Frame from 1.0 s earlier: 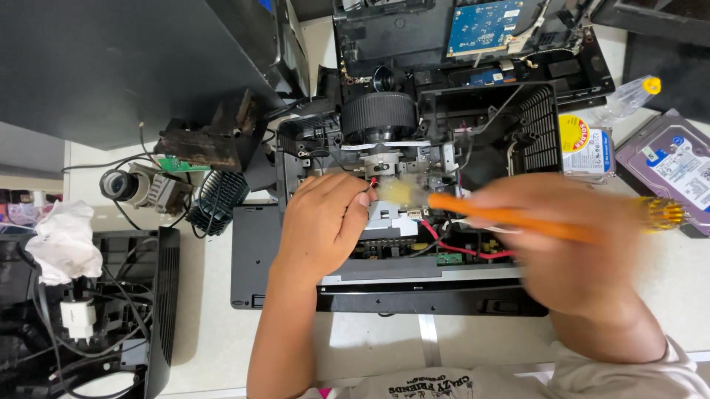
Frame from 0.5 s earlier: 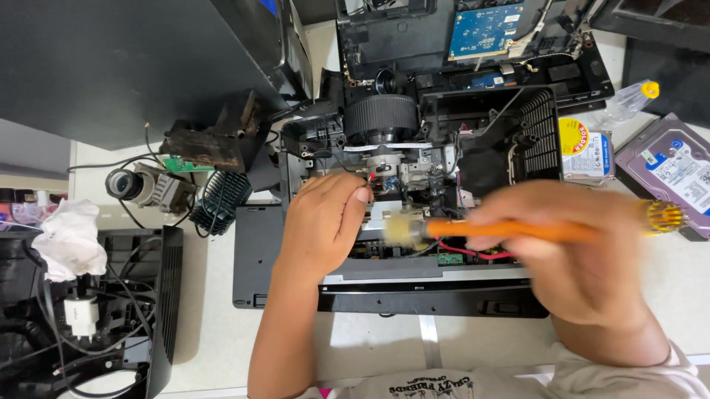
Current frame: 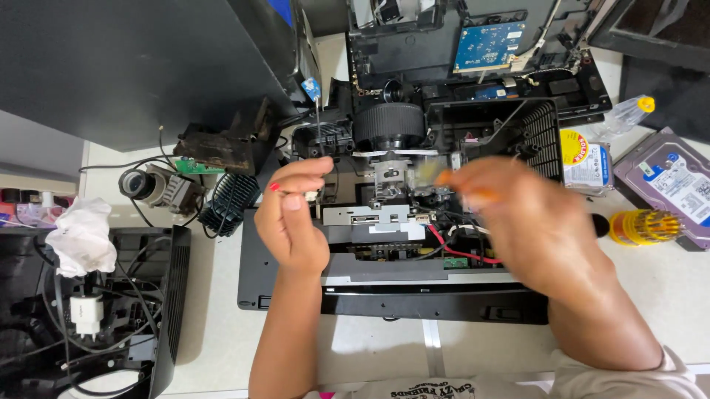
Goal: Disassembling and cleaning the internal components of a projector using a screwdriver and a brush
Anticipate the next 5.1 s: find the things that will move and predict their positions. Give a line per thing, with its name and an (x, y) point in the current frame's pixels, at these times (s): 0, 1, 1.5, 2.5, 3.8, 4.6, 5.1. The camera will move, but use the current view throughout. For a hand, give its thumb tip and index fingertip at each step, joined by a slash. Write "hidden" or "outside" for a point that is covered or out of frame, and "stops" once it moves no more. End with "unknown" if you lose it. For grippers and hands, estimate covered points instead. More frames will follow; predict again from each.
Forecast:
orange-handled paintbrush: (464, 186) (523, 125) (467, 137) (436, 189) (548, 219) (555, 211) (498, 259)
small blue circuit board with wire and red connector: (312, 91) (336, 218) (439, 219) (431, 229) (418, 210) (406, 194) (375, 229)
left hand: (291, 195)/(319, 188) (338, 219)/(368, 212) (418, 234)/(432, 230) (426, 240)/(429, 235) (409, 223)/(417, 212) (404, 215)/(404, 195) (403, 213)/(408, 198)
right hand: (483, 194)/(467, 183) (558, 180)/(557, 204) (452, 218)/(451, 204) (455, 237)/(440, 230) (645, 283)/(574, 225) (619, 272)/(562, 215) (573, 300)/(617, 276)

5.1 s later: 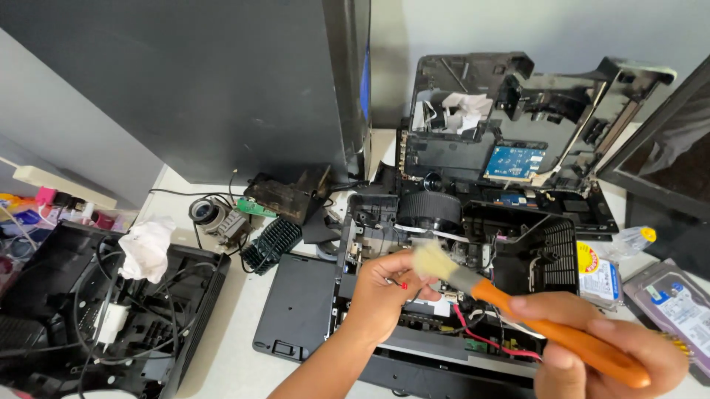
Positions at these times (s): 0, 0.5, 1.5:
orange-handled paintbrush: (516, 308) (516, 292) (552, 317)
small blue circuit board with wire and red connector: (404, 284) (424, 249) (427, 251)
left hand: (430, 274)/(436, 262) (423, 264)/(427, 249) (424, 266)/(425, 251)
right hand: (573, 346)/(606, 331) (537, 343)/(569, 337) (600, 373)/(620, 361)

